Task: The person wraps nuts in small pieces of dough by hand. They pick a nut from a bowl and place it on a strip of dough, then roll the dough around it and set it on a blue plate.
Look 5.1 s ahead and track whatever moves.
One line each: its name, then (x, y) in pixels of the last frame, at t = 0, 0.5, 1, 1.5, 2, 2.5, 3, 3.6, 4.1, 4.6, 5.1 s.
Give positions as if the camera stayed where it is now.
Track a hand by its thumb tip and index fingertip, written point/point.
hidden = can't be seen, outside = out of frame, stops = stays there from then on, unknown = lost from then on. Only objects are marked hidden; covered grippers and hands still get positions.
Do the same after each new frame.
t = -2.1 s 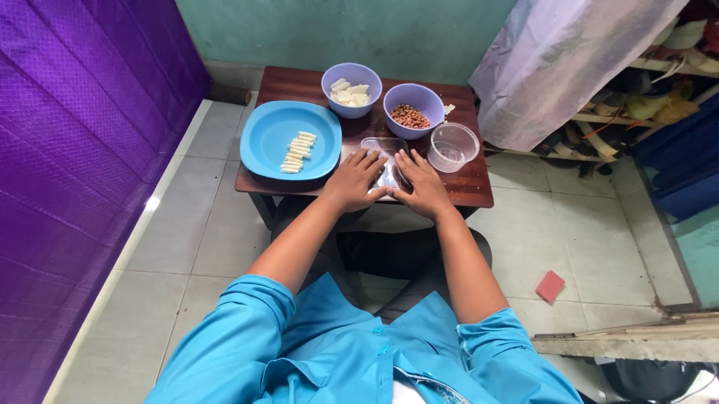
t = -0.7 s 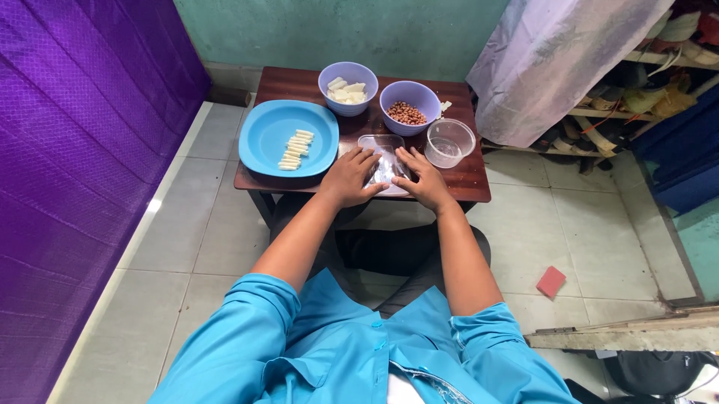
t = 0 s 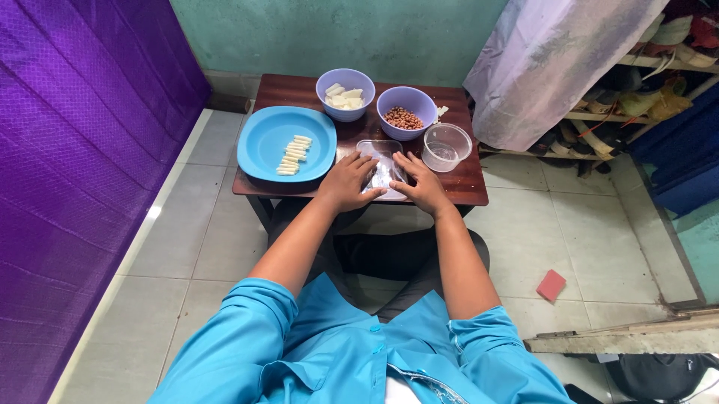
left hand: (386, 190)/(377, 161) (380, 185)/(377, 160) (379, 190)/(376, 158) (383, 185)/(375, 152) (387, 183)/(379, 153) (393, 171)/(386, 141) (392, 171)/(384, 141) (391, 171)/(385, 142) (391, 171)/(385, 143) (392, 186)/(387, 147) (392, 186)/(387, 149)

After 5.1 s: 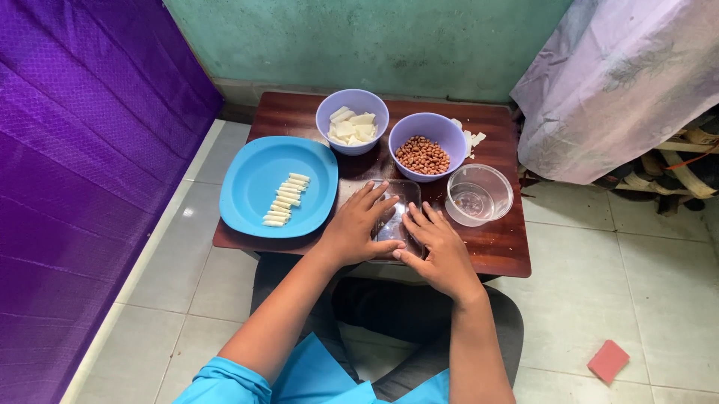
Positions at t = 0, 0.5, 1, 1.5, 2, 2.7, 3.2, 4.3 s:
left hand: (401, 247)/(398, 199) (401, 246)/(398, 201) (402, 244)/(398, 200) (403, 243)/(399, 199) (408, 236)/(410, 230) (421, 173)/(422, 147) (429, 164)/(433, 144) (436, 156)/(438, 146)
right hand: (396, 254)/(400, 218) (398, 249)/(400, 217) (403, 245)/(403, 216) (410, 239)/(411, 217) (434, 222)/(438, 204) (439, 159)/(440, 129) (436, 169)/(439, 150) (436, 164)/(441, 152)

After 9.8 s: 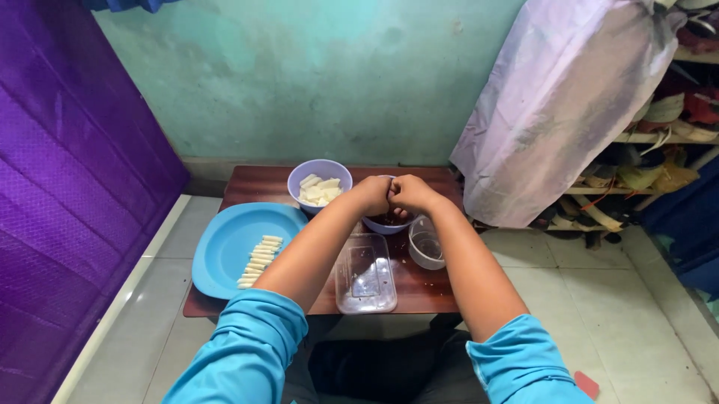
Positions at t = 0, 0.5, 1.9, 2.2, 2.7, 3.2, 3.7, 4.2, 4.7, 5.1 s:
small white dough wrapper: hidden hidden hidden hidden hidden (334, 182) (329, 180) (335, 182) (328, 168) (374, 243)
left hand: (385, 202)/(391, 193) (379, 210)/(382, 208) (379, 200)/(386, 200) (352, 174)/(357, 167) (317, 197)/(317, 190) (321, 186)/(318, 185) (324, 187)/(322, 180) (330, 189)/(327, 185) (321, 171)/(319, 168) (368, 247)/(367, 238)
right hand: (388, 201)/(392, 203) (390, 220)/(387, 218) (385, 201)/(388, 201) (371, 184)/(372, 182) (339, 191)/(340, 186) (346, 183)/(341, 183) (336, 180)/(340, 180) (336, 188)/(338, 181) (330, 195)/(328, 157) (376, 253)/(381, 236)

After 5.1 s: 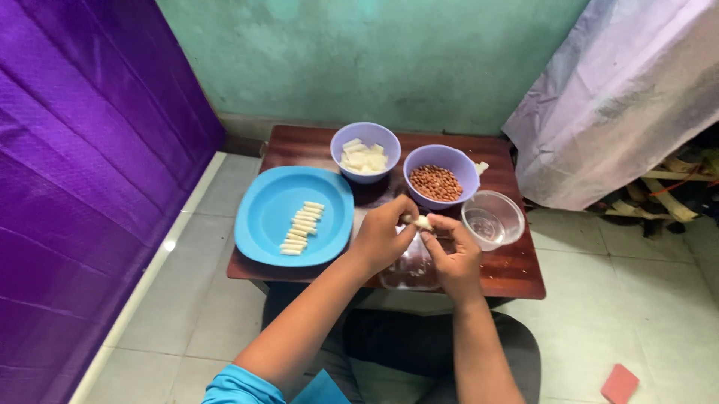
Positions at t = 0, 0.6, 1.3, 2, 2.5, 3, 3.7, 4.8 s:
small white dough wrapper: (422, 223) (412, 233) (419, 237) (417, 231) (413, 234) (420, 232) (417, 230) (413, 230)
left hand: (415, 227)/(415, 218) (414, 240)/(417, 230) (421, 244)/(421, 229) (414, 231)/(411, 214) (409, 230)/(409, 214) (413, 230)/(411, 219) (409, 235)/(410, 212) (405, 239)/(409, 209)
right hand: (423, 234)/(430, 216) (415, 240)/(419, 225) (422, 239)/(425, 226) (420, 241)/(420, 231) (422, 238)/(420, 230) (429, 240)/(426, 231) (424, 239)/(425, 224) (418, 241)/(418, 217)

